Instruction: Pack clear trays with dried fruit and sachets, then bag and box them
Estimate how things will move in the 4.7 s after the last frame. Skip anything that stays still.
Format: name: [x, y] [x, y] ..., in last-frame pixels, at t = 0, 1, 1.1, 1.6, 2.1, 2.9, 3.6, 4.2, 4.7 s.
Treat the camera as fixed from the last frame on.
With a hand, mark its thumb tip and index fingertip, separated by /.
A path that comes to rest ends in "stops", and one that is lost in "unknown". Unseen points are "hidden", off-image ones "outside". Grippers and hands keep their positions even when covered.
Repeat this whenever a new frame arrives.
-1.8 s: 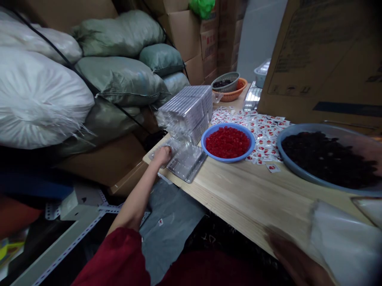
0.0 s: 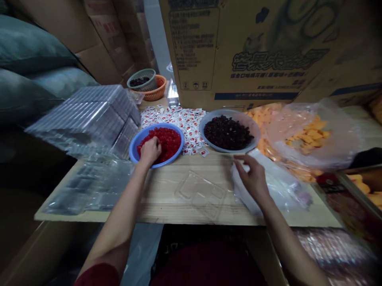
clear compartment tray: [201, 195] [206, 192] [206, 191] [202, 183] [203, 188] stops
red dried fruit piece: hidden [216, 190] [216, 188] [214, 182] stops
left hand: [159, 146]/[159, 146] [203, 185]/[205, 182] [202, 185]/[204, 182] [177, 143]/[177, 141] [162, 155]/[163, 153] [159, 148]/[157, 147] [212, 188]/[215, 187] [161, 159]/[160, 157] [162, 158]/[160, 156]
right hand: [235, 162]/[233, 157] [220, 188]/[221, 191] [218, 188]/[218, 192] [222, 184]/[219, 177] [226, 166]/[223, 160] [235, 140]/[235, 139] [221, 188]/[216, 186] [252, 147]/[248, 146] [226, 148]/[224, 146]

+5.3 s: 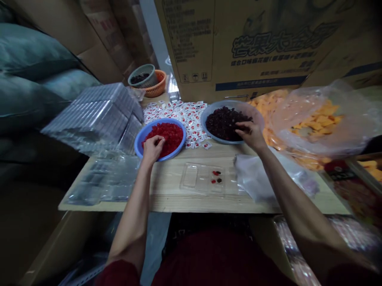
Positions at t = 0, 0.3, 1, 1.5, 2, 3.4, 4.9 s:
red dried fruit piece: hidden [215, 179] [213, 187] stops
red dried fruit piece: hidden [218, 180] [219, 188] stops
white and red sachet: hidden hidden hidden [207, 145] [202, 150] [208, 170] [208, 170]
left hand: [166, 142]/[167, 143] [216, 183]/[220, 183] [213, 184]/[215, 182] [207, 161]/[209, 157] [204, 154]/[204, 156] [197, 164]/[201, 158] unknown
right hand: [234, 131]/[233, 128] [218, 181]/[217, 181] [223, 188]/[219, 186] [224, 183]/[219, 182] [219, 192]/[216, 189] [211, 193]/[212, 174] outside

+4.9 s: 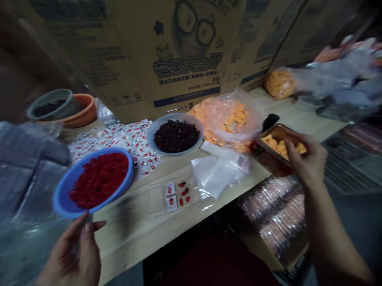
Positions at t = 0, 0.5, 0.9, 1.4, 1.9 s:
orange mango slice: hidden hidden [240, 119] [166, 182] [160, 208]
right hand: [294, 138]/[294, 132] [236, 126]/[235, 124] [237, 117]/[240, 119] [164, 191]/[165, 187] [163, 204]/[159, 203]

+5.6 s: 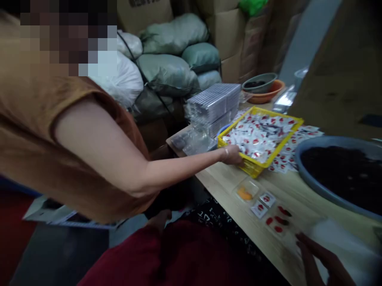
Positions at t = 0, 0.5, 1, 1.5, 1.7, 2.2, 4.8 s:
yellow basket of sachets: [260, 139] [260, 139] [260, 139] [260, 139] [253, 131] [250, 129] [249, 127]

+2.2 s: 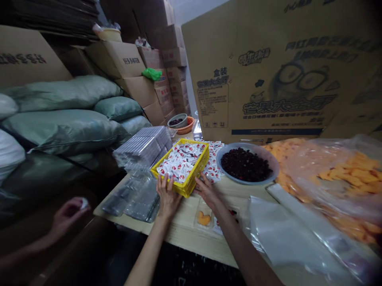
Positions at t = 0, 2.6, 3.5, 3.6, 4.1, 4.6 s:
orange mango slice: hidden [286, 213] [204, 204] [206, 207] stops
left hand: [183, 190]/[173, 178] [194, 205]/[196, 200] [202, 205]/[207, 197] [204, 206]/[210, 198] [205, 214]/[209, 208] [157, 198]/[156, 198]
right hand: [197, 179]/[199, 171] [269, 211]/[272, 203] [215, 213]/[212, 208] [215, 214]/[212, 208] [209, 216]/[206, 212] [184, 193]/[189, 181]

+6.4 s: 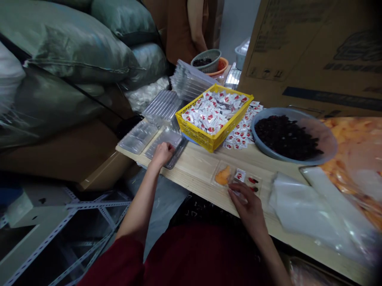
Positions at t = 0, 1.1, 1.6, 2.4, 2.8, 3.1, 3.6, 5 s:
clear compartment tray: [237, 180] [237, 180] [237, 180] [237, 180] [239, 180] [234, 176] [227, 179] [221, 182]
clear tray lid: [165, 145] [164, 141] [160, 143] [252, 185] [240, 180] [236, 175] [228, 178] [223, 182]
red dried fruit piece: [251, 180] [251, 180] [251, 180] [251, 180] [251, 180] [251, 180] [251, 180] [236, 174]
red dried fruit piece: [252, 187] [252, 187] [252, 187] [252, 187] [252, 187] [252, 187] [252, 187] [240, 183]
dark dried fruit piece: [255, 189] [255, 189] [255, 189] hidden hidden hidden hidden [240, 180]
red dried fruit piece: [250, 192] [250, 192] [250, 192] [250, 192] [250, 192] [250, 192] [250, 192] [242, 190]
red dried fruit piece: [254, 196] [254, 196] [254, 196] [254, 196] [254, 196] [254, 196] [254, 196] [245, 189]
white and red sachet: [240, 176] [240, 176] [240, 176] [240, 176] [240, 176] [240, 176] [240, 176] [224, 176]
white and red sachet: [238, 186] [238, 186] [238, 186] [238, 186] [238, 186] [238, 186] [238, 186] [229, 189]
orange mango slice: [221, 180] [221, 180] [221, 180] [221, 180] [221, 180] [221, 180] [221, 180] [209, 190]
orange mango slice: [225, 172] [225, 172] [225, 172] [225, 172] [225, 172] [225, 172] [225, 172] [211, 178]
left hand: [173, 150]/[173, 152] [168, 145]/[165, 145] [156, 147]/[156, 147] [230, 187]/[222, 172] [223, 171]/[222, 164] [215, 170]/[217, 161] [215, 166]/[214, 159] [217, 184]/[213, 175]
right hand: [231, 192]/[229, 188] [232, 200]/[229, 196] [232, 200]/[228, 197] [283, 212]/[289, 192] [261, 187]/[265, 174] [254, 179]/[254, 169] [249, 180]/[247, 171] [287, 206]/[283, 208]

